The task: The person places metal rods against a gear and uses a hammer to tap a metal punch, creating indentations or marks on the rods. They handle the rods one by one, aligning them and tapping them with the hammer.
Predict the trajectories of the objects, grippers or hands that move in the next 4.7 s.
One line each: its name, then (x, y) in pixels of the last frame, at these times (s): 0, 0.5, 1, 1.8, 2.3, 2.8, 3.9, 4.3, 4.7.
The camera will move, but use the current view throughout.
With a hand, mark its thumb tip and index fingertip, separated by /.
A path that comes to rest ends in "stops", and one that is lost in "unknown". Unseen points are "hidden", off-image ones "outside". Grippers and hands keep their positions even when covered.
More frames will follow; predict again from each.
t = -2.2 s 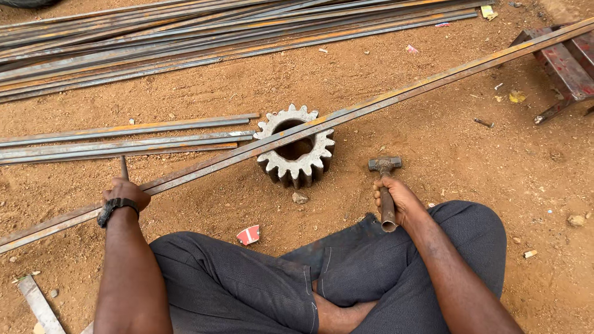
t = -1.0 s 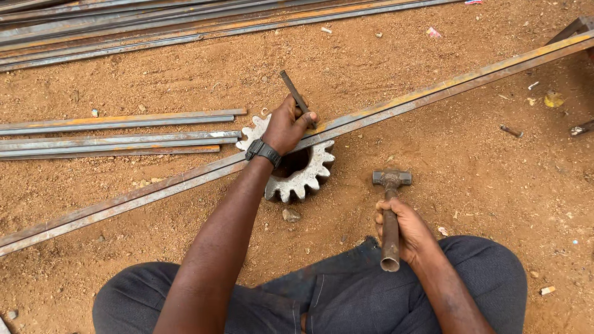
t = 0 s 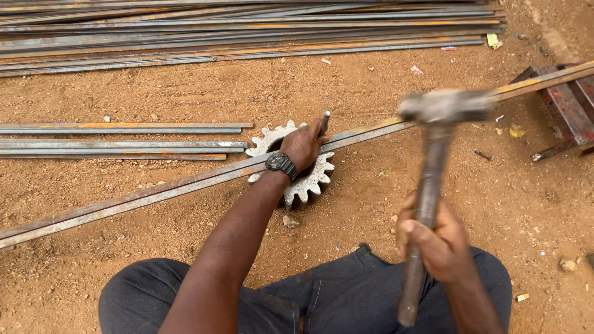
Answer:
metal-handled hammer: (431, 181) (367, 160) (380, 220) (379, 218) (532, 189) (384, 199) (382, 223) (376, 223) (342, 229)
thin metal punch: (324, 126) (321, 133) (311, 116) (319, 121) (328, 132) (313, 124) (206, 155) (130, 162) (213, 149)
pair of long rusty square metal rods: (299, 152) (299, 152) (299, 152) (299, 152) (299, 152) (299, 152) (278, 152) (265, 149) (265, 150)
left hand: (324, 136)/(317, 130) (319, 136)/(316, 136) (322, 135)/(315, 129) (327, 138)/(321, 130) (329, 146)/(321, 142) (316, 137)/(313, 133) (196, 186)/(197, 168) (127, 195)/(122, 176) (208, 190)/(194, 161)
right hand: (408, 218)/(407, 206) (370, 179)/(372, 177) (374, 214)/(371, 221) (374, 213)/(370, 216) (473, 200)/(469, 190) (380, 202)/(377, 209) (379, 207)/(374, 212) (373, 212)/(372, 212) (331, 233)/(335, 236)

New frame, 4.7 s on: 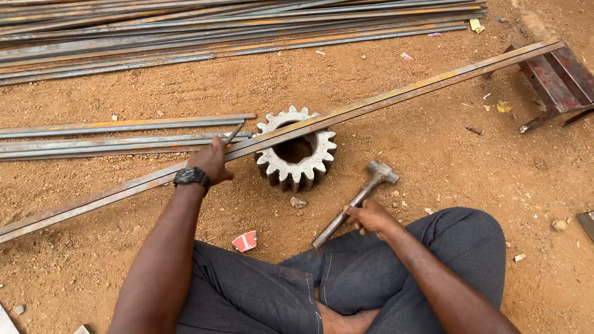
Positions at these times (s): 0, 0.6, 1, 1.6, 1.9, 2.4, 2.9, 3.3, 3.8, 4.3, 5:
metal-handled hammer: (357, 200) (348, 205) (348, 205) (348, 205) (348, 205) (348, 205) (362, 198) (376, 198) (372, 198) (370, 201) (327, 131)
thin metal punch: (232, 135) (222, 141) (150, 162) (148, 165) (148, 164) (147, 119) (228, 123) (239, 122) (240, 121) (241, 121) (264, 130)
pair of long rusty square metal rods: (278, 136) (276, 143) (242, 157) (232, 162) (230, 163) (241, 158) stops
left hand: (230, 174)/(215, 148) (211, 169)/(210, 153) (147, 188)/(145, 175) (147, 198)/(145, 180) (148, 201)/(143, 181) (187, 139)/(175, 127) (242, 130)/(241, 129) (251, 131)/(249, 123) (251, 130)/(249, 120) (254, 131)/(250, 125) (267, 138)/(261, 134)
right hand: (347, 206)/(351, 209) (408, 118)/(400, 84) (351, 135)/(348, 114) (347, 136)/(345, 118) (347, 137)/(346, 117) (348, 173)/(360, 168) (358, 193)/(368, 189) (371, 182)/(369, 189) (367, 184)/(366, 190) (366, 185)/(365, 192) (329, 160)/(334, 163)

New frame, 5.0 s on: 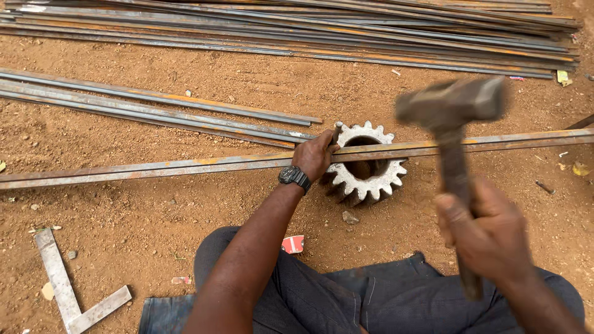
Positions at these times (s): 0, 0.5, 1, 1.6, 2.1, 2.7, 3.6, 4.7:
metal-handled hammer: (455, 172) (410, 171) (410, 225) (410, 223) (410, 223) (410, 223) (409, 222) (426, 245)
thin metal punch: (335, 136) (338, 138) (323, 126) (322, 130) (322, 131) (320, 130) (328, 138) (302, 113)
left hand: (336, 146)/(331, 140) (335, 145)/(332, 141) (332, 145)/(330, 138) (332, 146)/(329, 141) (332, 146)/(329, 141) (331, 146)/(328, 142) (333, 149)/(331, 143) (309, 128)/(307, 124)
right hand: (444, 202)/(442, 204) (396, 180)/(405, 189) (398, 227)/(405, 238) (396, 226)/(401, 233) (397, 225)/(401, 234) (397, 225)/(402, 233) (399, 224)/(402, 233) (421, 237)/(416, 246)

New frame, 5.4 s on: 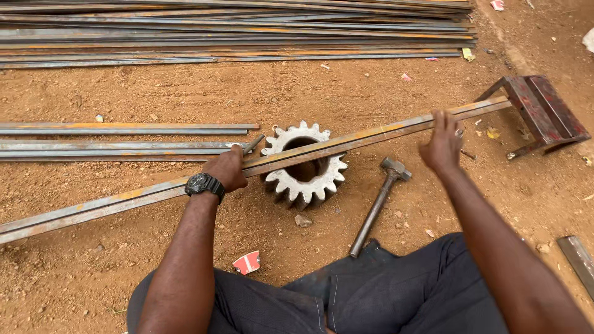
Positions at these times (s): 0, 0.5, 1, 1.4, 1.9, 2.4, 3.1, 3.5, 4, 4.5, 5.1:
metal-handled hammer: (379, 202) (379, 202) (379, 202) (379, 202) (379, 202) (379, 202) (379, 202) (379, 202) (391, 196) (373, 218) (352, 220)
thin metal punch: (251, 147) (192, 149) (118, 181) (101, 174) (96, 178) (97, 178) (105, 180) (103, 144) (238, 136) (247, 140) (249, 141)
pair of long rusty square metal rods: (269, 164) (255, 162) (211, 186) (209, 182) (208, 187) (203, 186) stops
left hand: (237, 178)/(237, 159) (186, 188)/(184, 167) (117, 225)/(116, 198) (108, 220)/(100, 195) (103, 229)/(92, 199) (100, 218)/(94, 196) (107, 219)/(99, 201) (124, 186)/(115, 166) (254, 143)/(251, 141) (262, 149)/(261, 147) (263, 150)/(260, 148)
right hand: (423, 147)/(435, 115) (406, 130)/(408, 122) (347, 169)/(364, 152) (341, 169)/(361, 157) (341, 170)/(351, 139) (331, 173)/(347, 149) (331, 171)/(353, 155) (351, 166)/(373, 139) (380, 198)/(386, 196) (363, 218)/(364, 228) (341, 227)/(346, 233)

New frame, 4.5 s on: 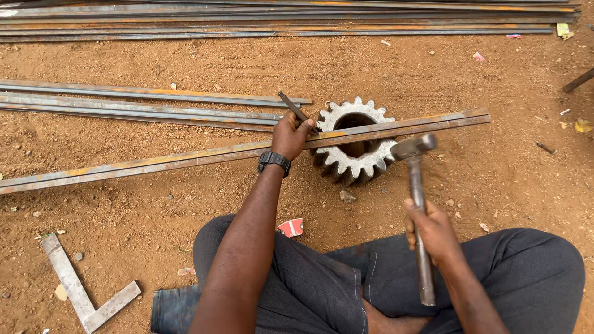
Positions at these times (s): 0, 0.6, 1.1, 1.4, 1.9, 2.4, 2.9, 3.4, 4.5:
metal-handled hammer: (419, 202) (395, 204) (394, 203) (399, 202) (525, 86) (408, 185) (403, 205) (403, 206) (417, 157)
thin metal punch: (297, 111) (299, 113) (298, 112) (311, 111) (321, 120) (310, 113) (302, 113) (304, 113) (318, 119)
left hand: (311, 122)/(309, 120) (311, 123)/(309, 120) (312, 124)/(310, 121) (317, 127)/(313, 122) (321, 131)/(315, 129) (316, 126)/(314, 123) (314, 129)/(312, 127) (314, 130)/(313, 126) (317, 133)/(315, 129)
right hand: (407, 202)/(407, 213) (382, 209)/(387, 217) (382, 209)/(386, 216) (390, 209)/(394, 218) (459, 148)/(440, 148) (397, 184)/(406, 203) (395, 203)/(399, 221) (394, 204)/(398, 222) (413, 158)/(416, 179)

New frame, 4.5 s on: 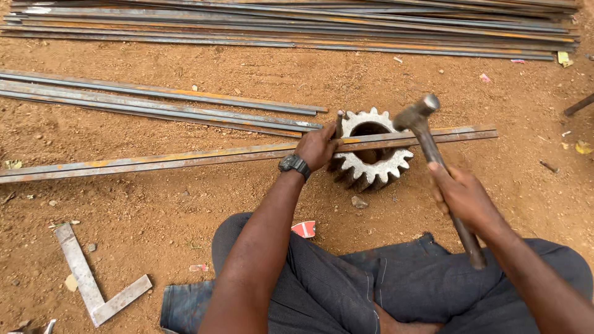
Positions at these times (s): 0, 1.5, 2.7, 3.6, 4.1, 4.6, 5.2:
metal-handled hammer: (438, 169) (469, 199) stops
thin metal punch: (339, 126) (255, 129) (296, 122) (299, 127) stops
pair of long rusty square metal rods: (260, 153) (234, 157) (258, 137) (207, 153) stops
left hand: (337, 140)/(335, 136) (247, 168)/(249, 145) (271, 151)/(264, 128) (286, 165)/(287, 142) (290, 168)/(286, 144) stops
right hand: (434, 170)/(435, 191) (412, 156)/(408, 143) (439, 187)/(444, 168) (351, 159)/(350, 142) stops

